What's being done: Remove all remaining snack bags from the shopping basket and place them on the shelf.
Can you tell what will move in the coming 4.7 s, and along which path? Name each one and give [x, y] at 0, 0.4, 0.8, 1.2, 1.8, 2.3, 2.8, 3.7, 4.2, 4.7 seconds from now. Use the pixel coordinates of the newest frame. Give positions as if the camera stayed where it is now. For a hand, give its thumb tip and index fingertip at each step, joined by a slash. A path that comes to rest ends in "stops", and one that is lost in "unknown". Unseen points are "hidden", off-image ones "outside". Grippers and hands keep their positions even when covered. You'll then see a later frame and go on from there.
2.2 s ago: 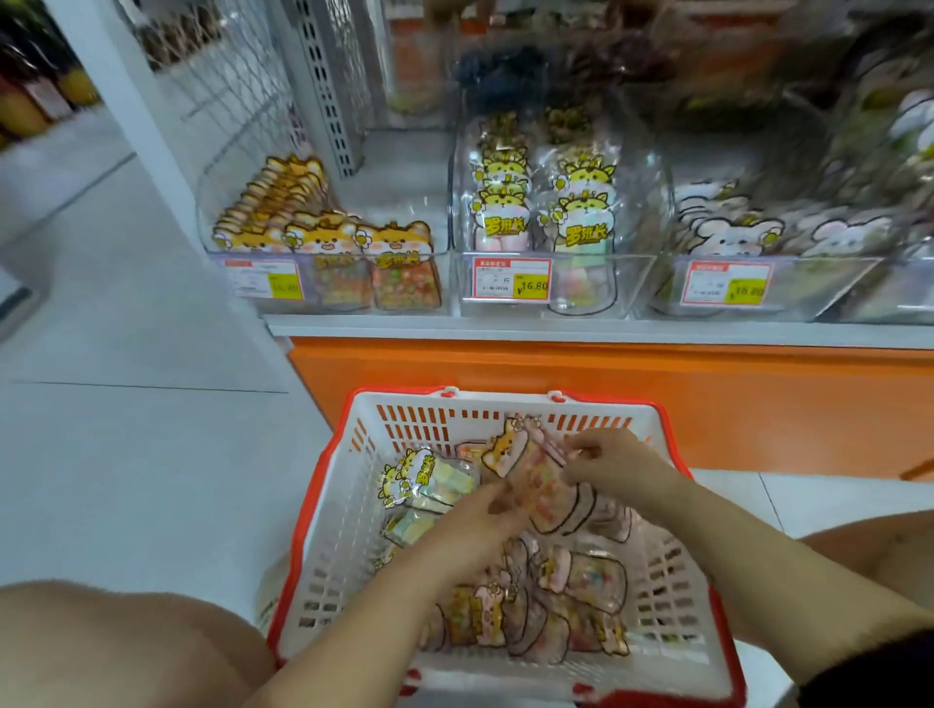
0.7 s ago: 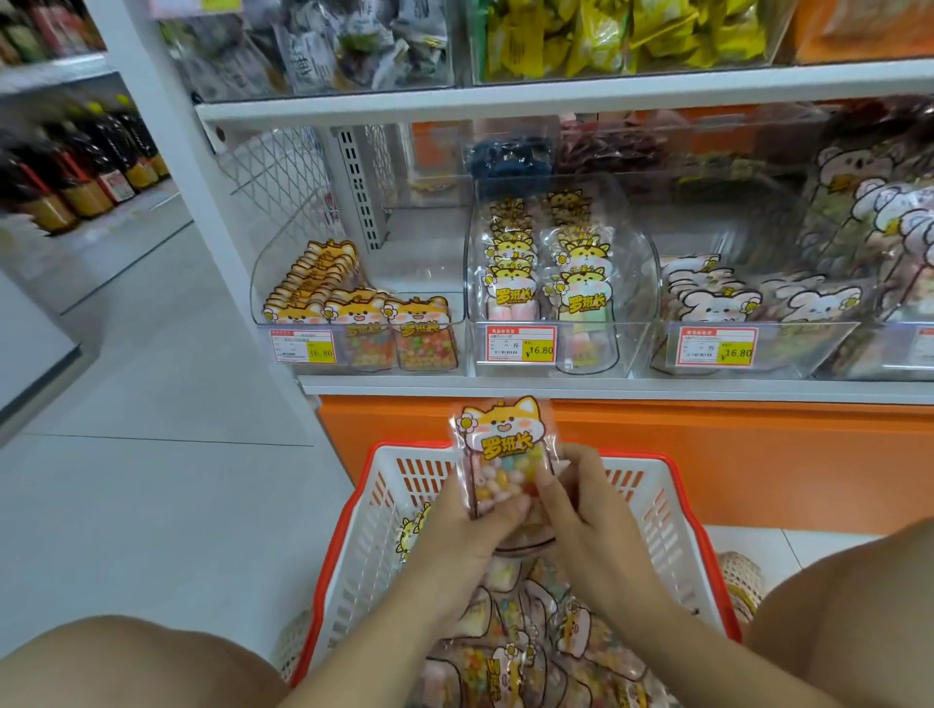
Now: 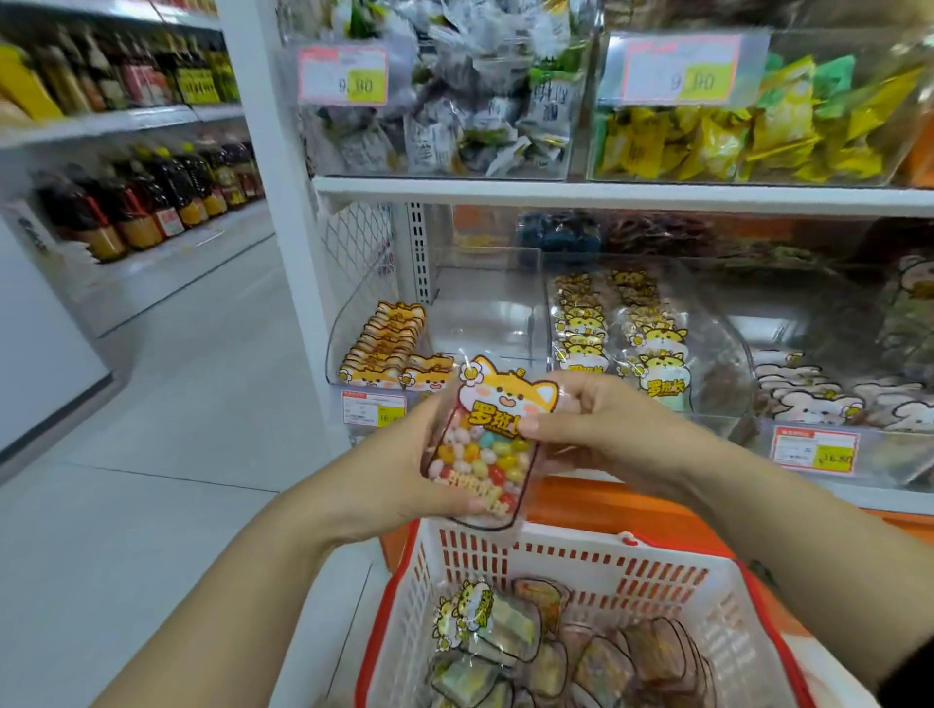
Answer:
orange fox jelly bean bags: [487, 442] [438, 406] [455, 284] [434, 275] [408, 311] [401, 309] stops
left hand: [492, 511]/[487, 379] [441, 464]/[424, 351] [386, 378]/[377, 338] [392, 374]/[389, 352] [386, 390]/[385, 365] [386, 375]/[388, 352] [477, 491]/[501, 465] outside outside [476, 615]/[487, 620]
right hand: [520, 435]/[506, 403] [459, 412]/[445, 390] [474, 295]/[463, 273] [446, 276]/[446, 269] [409, 320]/[411, 310] [412, 310]/[414, 293] [507, 426]/[484, 395] outside outside [591, 646]/[585, 644]

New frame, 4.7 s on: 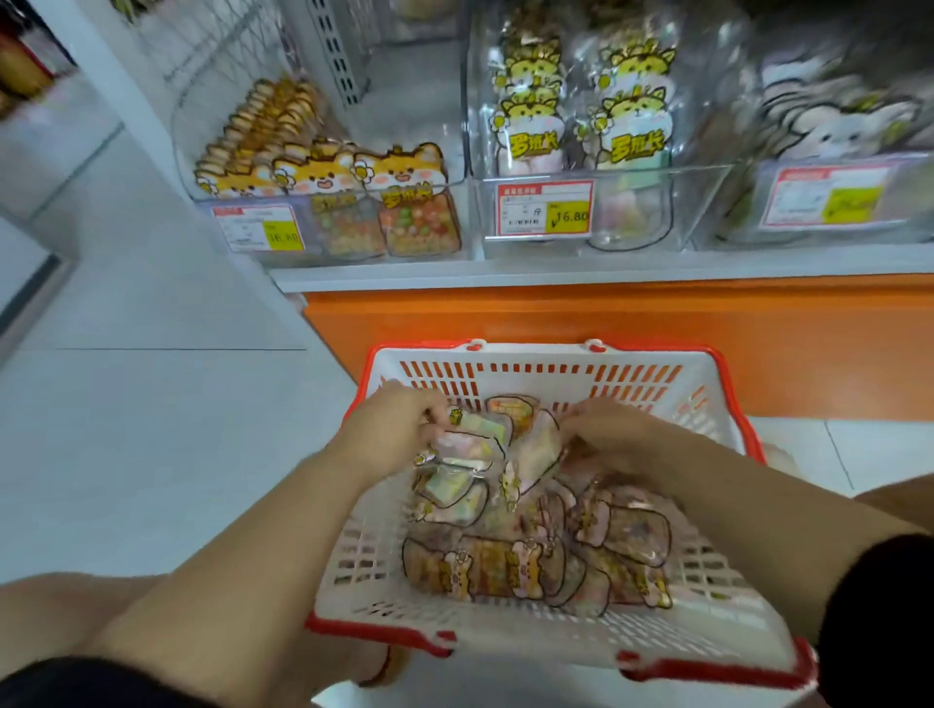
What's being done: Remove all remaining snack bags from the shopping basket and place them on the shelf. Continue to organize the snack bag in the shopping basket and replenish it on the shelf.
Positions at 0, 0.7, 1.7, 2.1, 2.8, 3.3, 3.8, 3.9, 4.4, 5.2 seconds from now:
pink marshmallow bags with yellow cartoon top: [499, 448] [567, 340] [503, 404] [488, 382] [564, 269] [572, 159] [585, 59] [567, 72] [528, 155] [533, 152]
left hand: [434, 433]/[444, 436] [472, 385]/[494, 383] [526, 333]/[479, 276] [498, 311]/[399, 287] [590, 364]/[498, 225] [543, 267]/[488, 141] [556, 112]/[519, 73] [546, 128]/[504, 110] [527, 151]/[520, 106] [507, 151]/[523, 61]
right hand: [556, 447]/[554, 446] [625, 372]/[654, 281] [548, 438]/[552, 410] [562, 424]/[537, 370] [558, 345]/[568, 250] [583, 206]/[610, 102] [601, 73]/outside [580, 90]/outside [543, 164]/[536, 132] [569, 156]/[554, 76]

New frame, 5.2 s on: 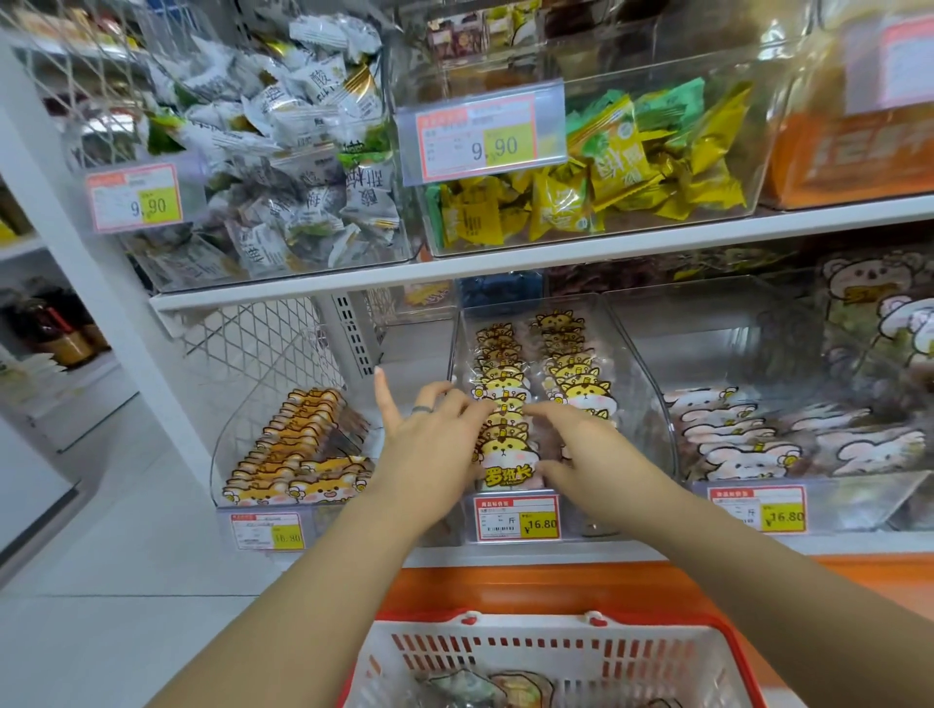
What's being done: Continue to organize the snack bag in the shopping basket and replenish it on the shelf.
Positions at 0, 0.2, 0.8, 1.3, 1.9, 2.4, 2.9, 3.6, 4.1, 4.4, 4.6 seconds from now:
green marshmallow bags with yellow cartoon top: hidden hidden hidden outside outside [455, 651] [468, 670] outside [654, 591] [637, 420] [617, 424]
left hand: [486, 456]/[493, 392] [461, 501]/[472, 427] outside outside outside [382, 698]/[397, 698] [365, 627]/[408, 629] [580, 680]/[574, 692] [645, 562]/[659, 541] [605, 460]/[581, 352] [601, 450]/[580, 377]
right hand: [536, 462]/[518, 402] [558, 455]/[533, 410] outside outside outside outside/[497, 665] outside outside/[565, 638] [609, 630]/[596, 561] [627, 432]/[618, 367] [615, 439]/[599, 375]

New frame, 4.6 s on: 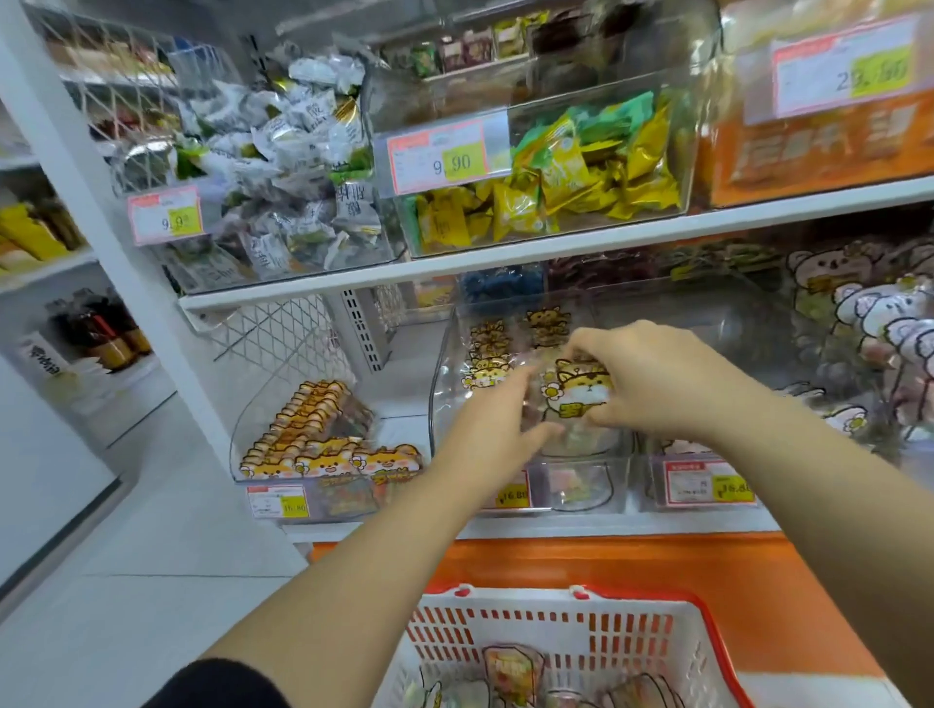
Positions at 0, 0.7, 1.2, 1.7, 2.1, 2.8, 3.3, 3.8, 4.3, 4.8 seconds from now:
green marshmallow bags with yellow cartoon top: [575, 401] [562, 438] [559, 438] [564, 437] [567, 435] [562, 438] [550, 425] [551, 429] [568, 421] [566, 410]
left hand: [566, 427]/[549, 363] [552, 451]/[540, 432] [533, 402]/[542, 400] [534, 401]/[534, 401] [565, 393]/[568, 397] [557, 419]/[557, 423] [562, 403]/[565, 415] [570, 453]/[568, 391] [566, 452]/[568, 380] [553, 447]/[560, 360]
right hand: [576, 416]/[563, 360] [602, 431]/[583, 427] [621, 433]/[590, 430] [594, 442]/[572, 421] [599, 435]/[576, 424] [591, 437]/[574, 426] [612, 430]/[593, 450] [567, 443]/[567, 428] [573, 489]/[566, 474] [565, 483]/[558, 461]

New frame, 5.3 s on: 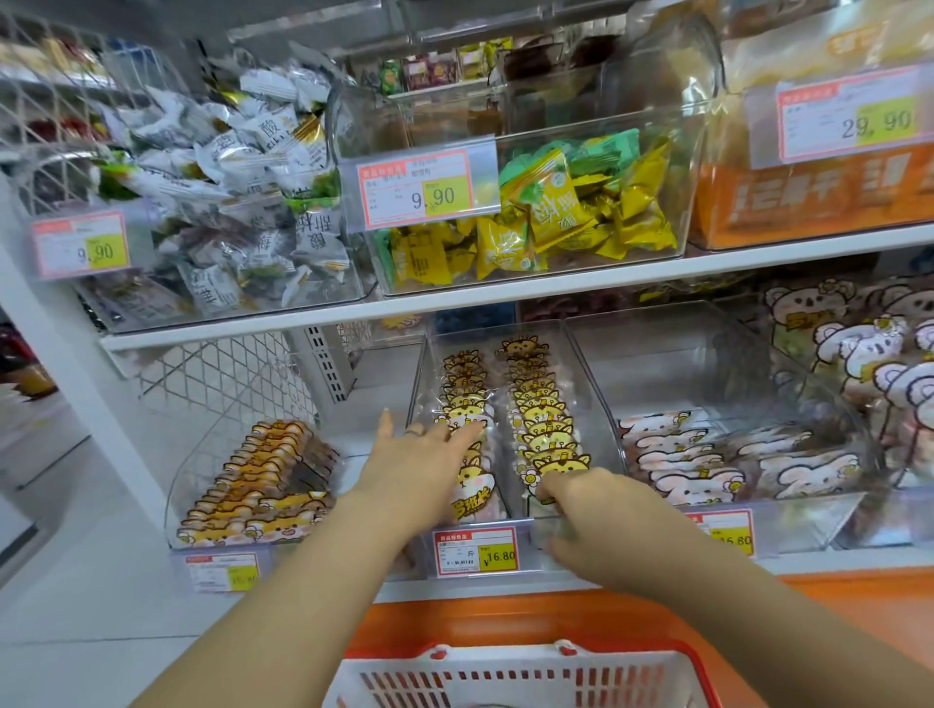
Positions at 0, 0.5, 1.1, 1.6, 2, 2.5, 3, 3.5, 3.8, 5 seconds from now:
left hand: [456, 505]/[479, 415] [466, 525]/[479, 412] [450, 483]/[496, 408] [449, 474]/[492, 400] [458, 478]/[461, 417] [457, 475]/[458, 442] [451, 483]/[459, 424] [451, 532]/[460, 472] outside/[448, 666] outside
right hand: [546, 526]/[540, 498] [537, 544]/[531, 515] [516, 537]/[512, 514] [479, 545]/[477, 521] [456, 586]/[478, 548] [443, 604]/[444, 527] [478, 556]/[466, 525] [536, 569]/[522, 526] outside/[499, 703] outside

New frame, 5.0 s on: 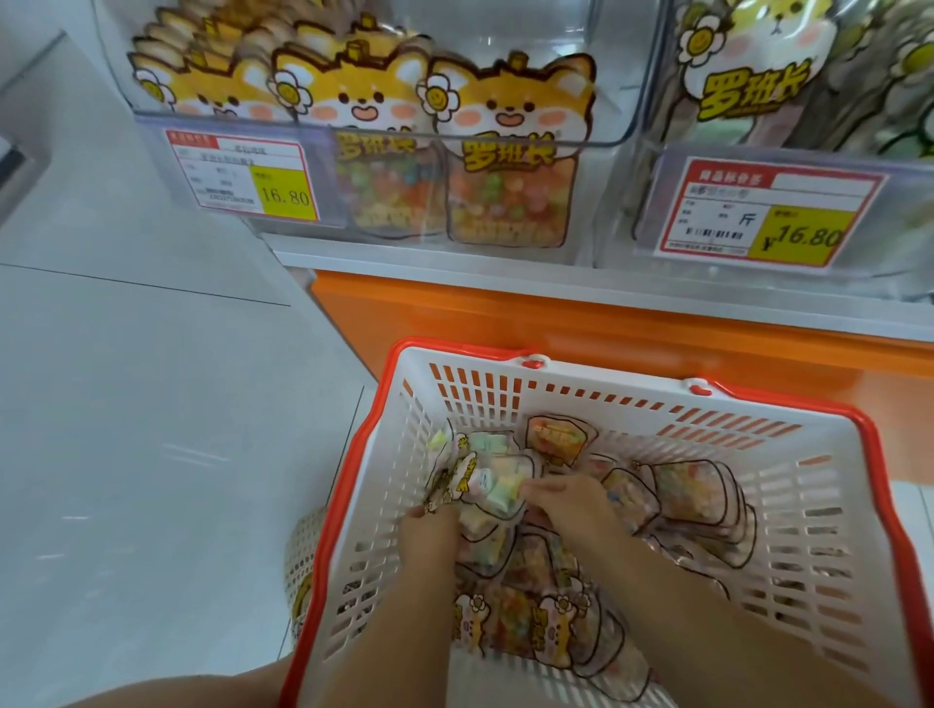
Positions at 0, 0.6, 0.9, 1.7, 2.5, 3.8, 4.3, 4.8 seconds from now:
pastel marshmallow bag with yellow cartoon top: [492, 482] [514, 489] [532, 524] [847, 569] hidden [788, 116] [800, 122] [800, 122]
left hand: [454, 521]/[434, 517] [476, 479]/[478, 495] [511, 497]/[515, 517] [821, 548]/[729, 407] outside [716, 97]/[704, 75] [666, 175]/[796, 58] [648, 208]/[836, 65]
right hand: [526, 493]/[526, 500] [534, 511]/[543, 470] [538, 518]/[572, 517] [817, 557]/[770, 440] outside [885, 40]/outside outside outside

